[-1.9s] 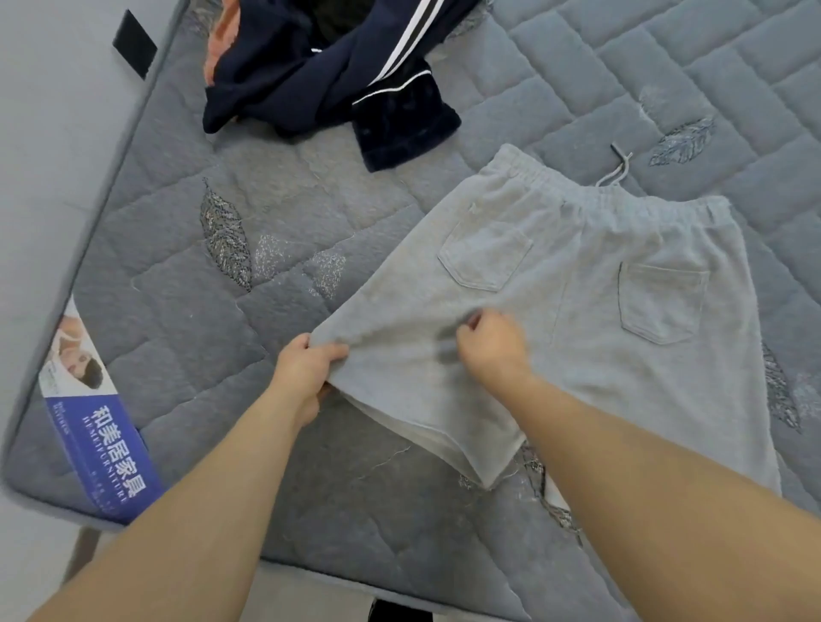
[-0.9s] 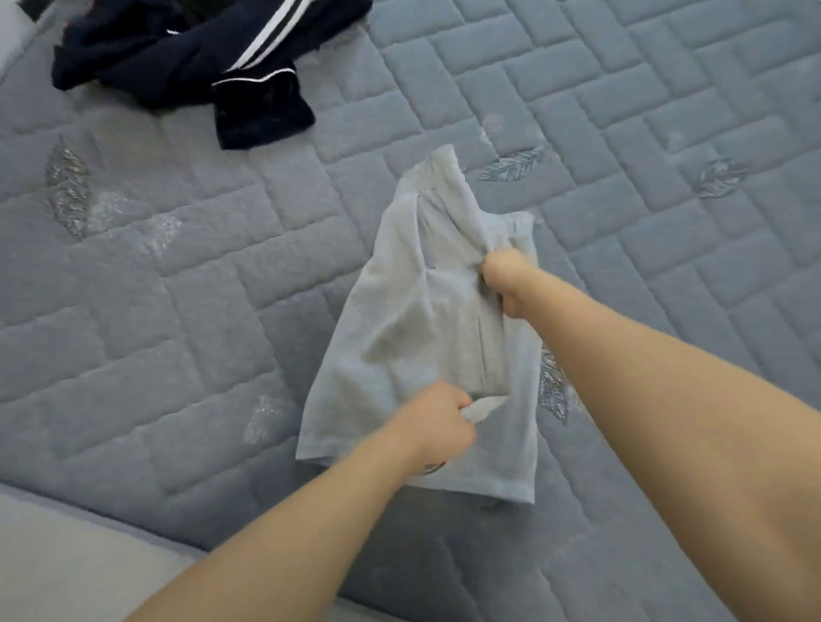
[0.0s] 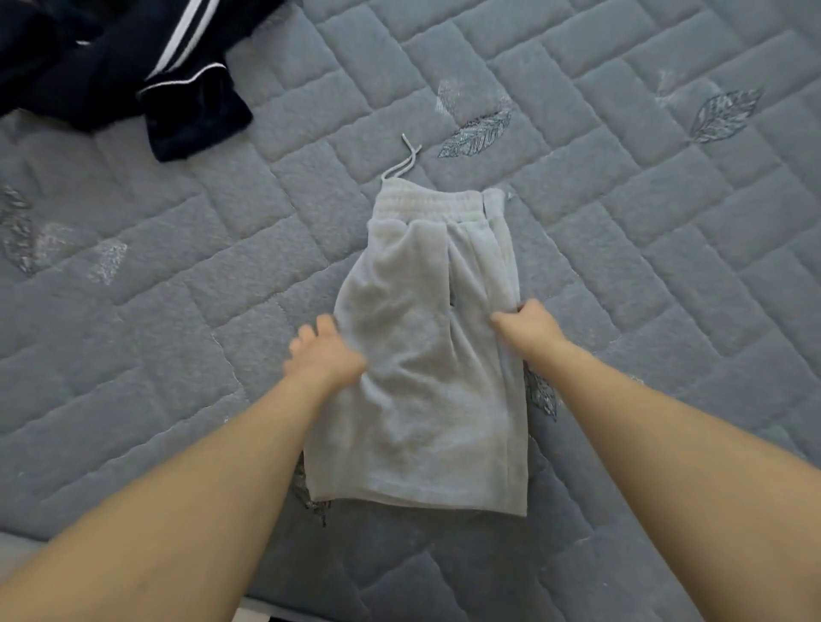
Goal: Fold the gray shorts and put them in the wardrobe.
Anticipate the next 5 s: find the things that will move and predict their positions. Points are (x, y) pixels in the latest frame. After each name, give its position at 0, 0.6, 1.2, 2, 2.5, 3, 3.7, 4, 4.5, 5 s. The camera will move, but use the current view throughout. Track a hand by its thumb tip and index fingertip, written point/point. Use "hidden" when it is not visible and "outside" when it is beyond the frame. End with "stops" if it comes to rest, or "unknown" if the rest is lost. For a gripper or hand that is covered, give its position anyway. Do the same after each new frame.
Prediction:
gray shorts: (423, 359) (426, 341) (429, 338) (437, 265) (435, 327) (430, 340) (432, 347) (493, 345) hidden hidden
left hand: (361, 355)/(328, 323) (414, 219)/(411, 177) (426, 214)/(406, 196) (404, 114)/(411, 100) (406, 350)/(414, 348) (419, 412)/(414, 381) (389, 295)/(368, 292) (444, 282)/(427, 253) unknown
right hand: (491, 318)/(508, 313) (507, 224)/(512, 229) (498, 206)/(513, 203) (489, 143)/(512, 129) (514, 379)/(507, 353) (467, 385)/(491, 392) (483, 302)/(494, 305) (568, 341)/(581, 336) unknown

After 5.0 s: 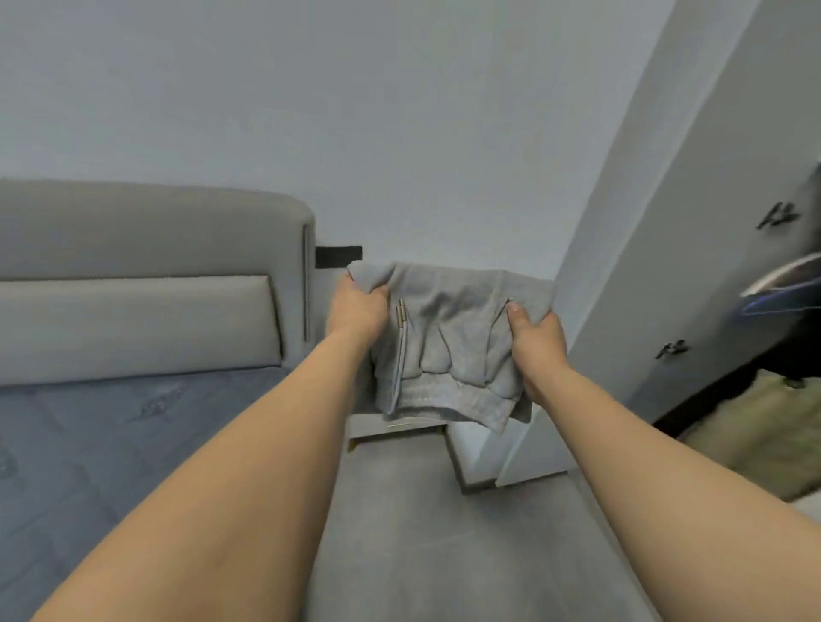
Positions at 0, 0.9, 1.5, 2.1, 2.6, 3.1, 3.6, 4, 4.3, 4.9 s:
gray shorts: (446, 344) outside outside outside outside outside outside outside outside outside
left hand: (382, 282)/(362, 277) outside outside outside outside outside outside outside outside outside
right hand: (512, 300)/(514, 307) outside outside outside outside outside outside outside outside outside

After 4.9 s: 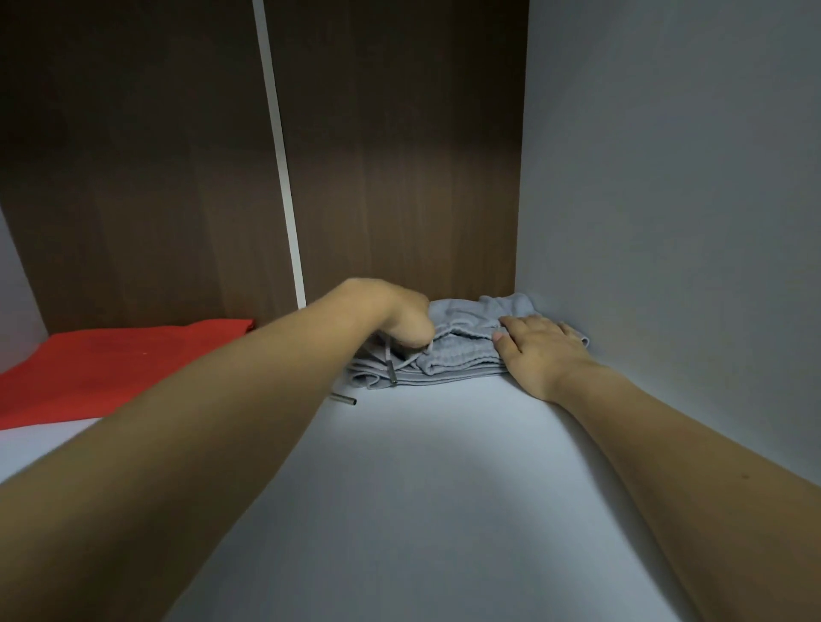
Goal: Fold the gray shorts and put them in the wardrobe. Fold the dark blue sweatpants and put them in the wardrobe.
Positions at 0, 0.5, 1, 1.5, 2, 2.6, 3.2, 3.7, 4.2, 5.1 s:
left hand: (412, 343)/(411, 333) (399, 348)/(397, 359) (418, 302)/(428, 312) (372, 339)/(384, 304) (456, 345)/(455, 303) unknown
right hand: (498, 330)/(502, 315) (497, 329)/(501, 319) (499, 330)/(502, 317) (495, 332)/(503, 312) (590, 394)/(602, 309) unknown

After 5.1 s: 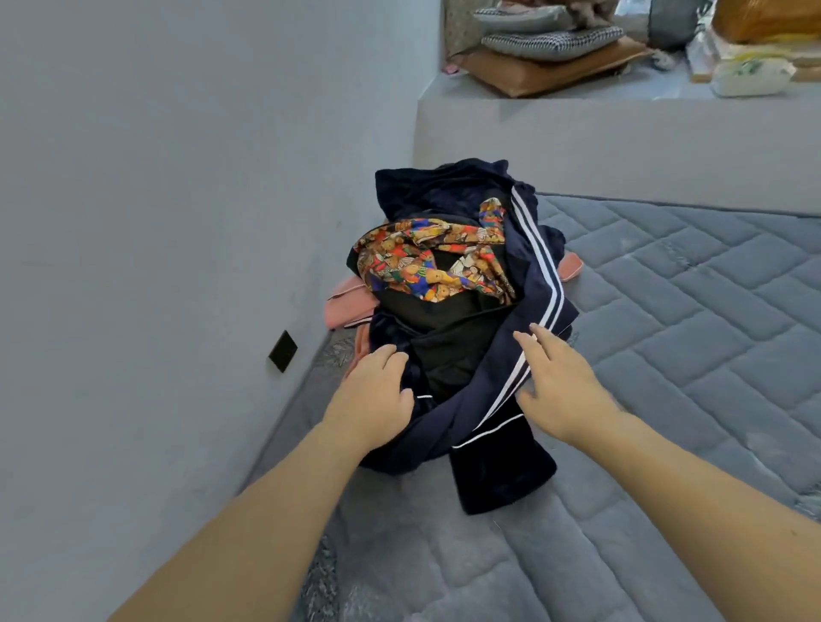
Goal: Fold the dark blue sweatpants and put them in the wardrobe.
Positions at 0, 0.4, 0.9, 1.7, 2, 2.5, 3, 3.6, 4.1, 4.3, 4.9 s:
dark blue sweatpants with white stripes: (507, 365) (512, 365) (518, 377) (573, 512) outside outside outside outside outside outside outside
left hand: (408, 385)/(406, 354) (456, 452)/(446, 422) (461, 463)/(443, 421) (475, 585)/(469, 559) outside outside outside outside outside outside outside
right hand: (523, 383)/(518, 328) (495, 413)/(485, 376) (503, 424)/(493, 394) (543, 553)/(548, 541) outside outside outside outside outside outside outside

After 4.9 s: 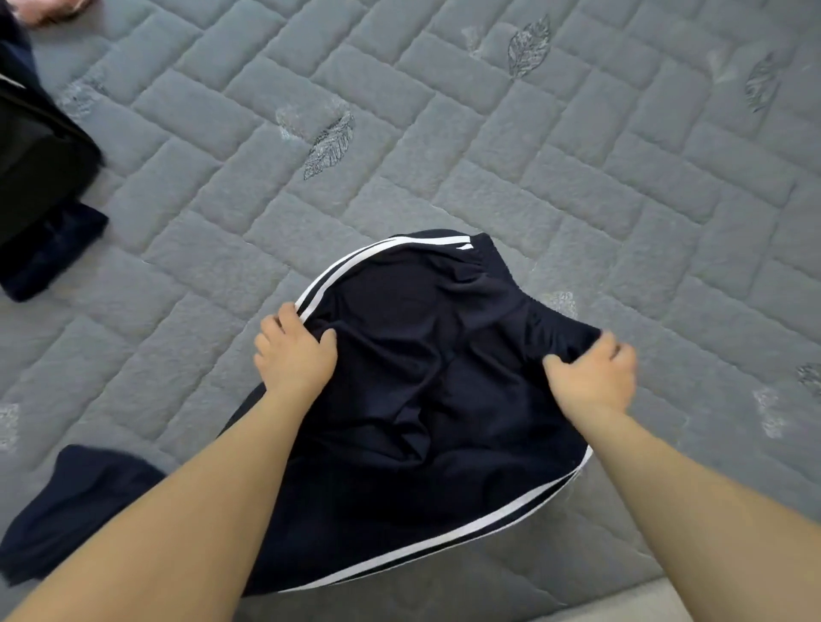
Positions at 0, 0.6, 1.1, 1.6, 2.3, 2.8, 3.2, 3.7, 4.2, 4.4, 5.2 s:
dark blue sweatpants with white stripes: (385, 442) (429, 345) (430, 296) (519, 327) (432, 303) (375, 301) (399, 320) (379, 306) (419, 310) (429, 321) (398, 346)
left hand: (329, 333)/(291, 314) (360, 177)/(339, 184) (568, 380)/(538, 354) (584, 361)/(568, 346) (172, 403)/(99, 397) (11, 316)/(5, 300) (183, 331)/(170, 299) (123, 250)/(98, 222) (267, 475)/(255, 404) (228, 576)/(232, 532) (101, 493)/(112, 508)
right hand: (551, 362)/(602, 344) (572, 160)/(591, 161) (606, 270)/(610, 270) (677, 321)/(687, 268) (307, 344)/(298, 311) (280, 327)/(280, 323) (370, 243)/(371, 211) (324, 229)/(331, 197) (280, 413)/(285, 393) (301, 492)/(312, 460) (280, 416)/(285, 401)

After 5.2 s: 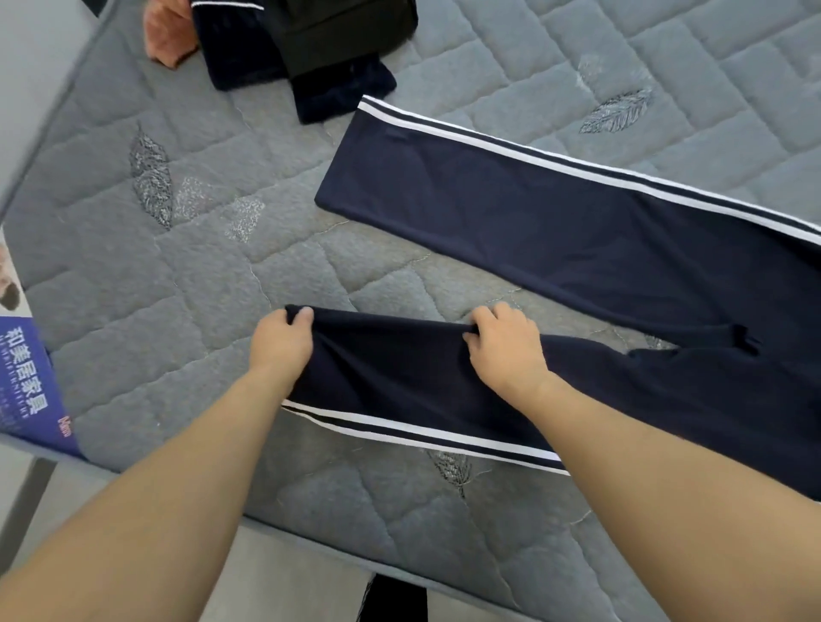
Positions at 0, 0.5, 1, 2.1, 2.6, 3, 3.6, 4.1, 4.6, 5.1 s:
dark blue sweatpants with white stripes: (629, 327) (609, 340) (661, 359) (704, 378) (698, 370) (711, 283) (692, 289) (659, 265) (617, 241) (539, 228)
left hand: (301, 309)/(296, 326) (617, 483)/(614, 458) (661, 537)/(638, 527) (750, 553)/(742, 509) (719, 511)/(705, 487) (730, 210)/(718, 205) (717, 205)/(699, 195) (588, 237)/(583, 189) (404, 265)/(398, 256) (352, 132)/(352, 140)
right hand: (469, 329)/(473, 320) (770, 453)/(802, 471) outside outside outside outside outside (683, 249)/(706, 216) (521, 236)/(510, 224) (503, 152)/(515, 165)

